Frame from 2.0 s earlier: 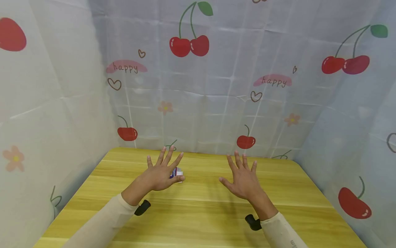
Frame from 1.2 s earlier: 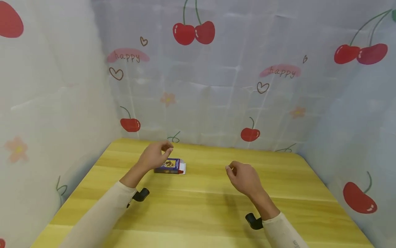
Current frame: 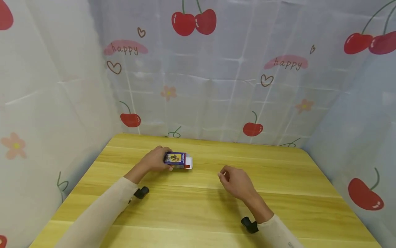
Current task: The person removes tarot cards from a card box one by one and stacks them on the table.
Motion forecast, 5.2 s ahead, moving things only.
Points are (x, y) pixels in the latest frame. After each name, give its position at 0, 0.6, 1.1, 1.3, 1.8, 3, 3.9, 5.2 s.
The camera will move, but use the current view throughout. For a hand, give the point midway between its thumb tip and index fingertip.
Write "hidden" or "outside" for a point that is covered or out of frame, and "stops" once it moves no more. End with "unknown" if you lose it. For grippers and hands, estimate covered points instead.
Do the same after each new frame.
purple tarot card box: (176, 160) (196, 165) (198, 161) (196, 160) (195, 160) (189, 153) (191, 156) (185, 155)
left hand: (174, 160) (196, 165) (189, 153) (189, 154) (191, 158) (183, 150) (186, 153) (181, 152)
right hand: (220, 175) (203, 167) (204, 164) (203, 163) (204, 162) (209, 154) (208, 155) (217, 156)

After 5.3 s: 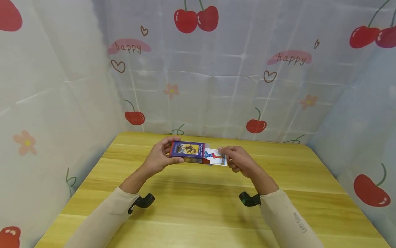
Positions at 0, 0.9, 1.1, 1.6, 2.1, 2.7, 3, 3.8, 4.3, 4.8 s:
tarot card with blue and red figure: (212, 156) (216, 158) (216, 156) (235, 151) (245, 158) (240, 166) (237, 171) stops
right hand: (220, 153) (225, 159) (228, 161) (237, 163) (251, 172) (248, 177) (246, 180) (249, 183) stops

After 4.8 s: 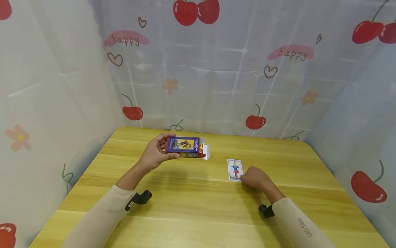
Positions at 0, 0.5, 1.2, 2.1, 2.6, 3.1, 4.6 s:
tarot card with red figure and yellow coins: hidden hidden hidden hidden (207, 148) (208, 150) (223, 148)
right hand: (248, 181) (248, 182) (220, 145) (206, 147) (210, 146) (215, 146) (236, 150)

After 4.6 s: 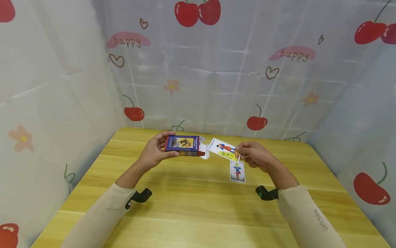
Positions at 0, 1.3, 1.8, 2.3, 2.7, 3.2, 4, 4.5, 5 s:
purple tarot card box: (183, 145) (183, 145) (182, 145) (182, 144) (182, 144) (183, 144) (186, 144) (189, 141) (191, 143)
tarot card with red figure and yellow coins: (225, 149) (239, 163) (238, 168) stops
right hand: (238, 151) (249, 172) (247, 177) (247, 179) (247, 180) (247, 178) (223, 141) (208, 138) (211, 142)

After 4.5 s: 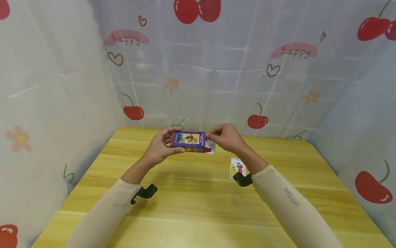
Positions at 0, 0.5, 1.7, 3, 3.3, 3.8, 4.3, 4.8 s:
purple tarot card box: (189, 141) (191, 142) (186, 146) stops
tarot card with red-robed figure and yellow cups: hidden hidden (209, 150) (225, 147) (231, 148) (238, 163) (239, 166) (237, 168)
left hand: (185, 139) (187, 140) (183, 144) (180, 143) stops
right hand: (208, 137) (211, 141) (220, 148) (238, 152) (241, 157) (246, 171) (249, 176) (247, 179)

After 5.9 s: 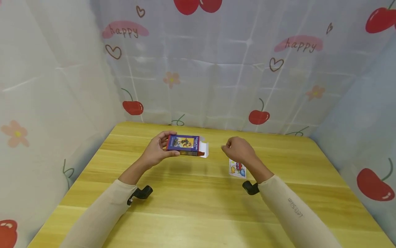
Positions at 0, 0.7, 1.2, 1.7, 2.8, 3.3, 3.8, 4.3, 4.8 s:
tarot card with red and yellow figure: hidden hidden hidden (205, 145) (209, 148) (212, 150) (219, 143) (234, 154) (238, 162)
right hand: (227, 152) (202, 142) (205, 144) (208, 141) (222, 146) (226, 149) (234, 153) (243, 162) (246, 171)

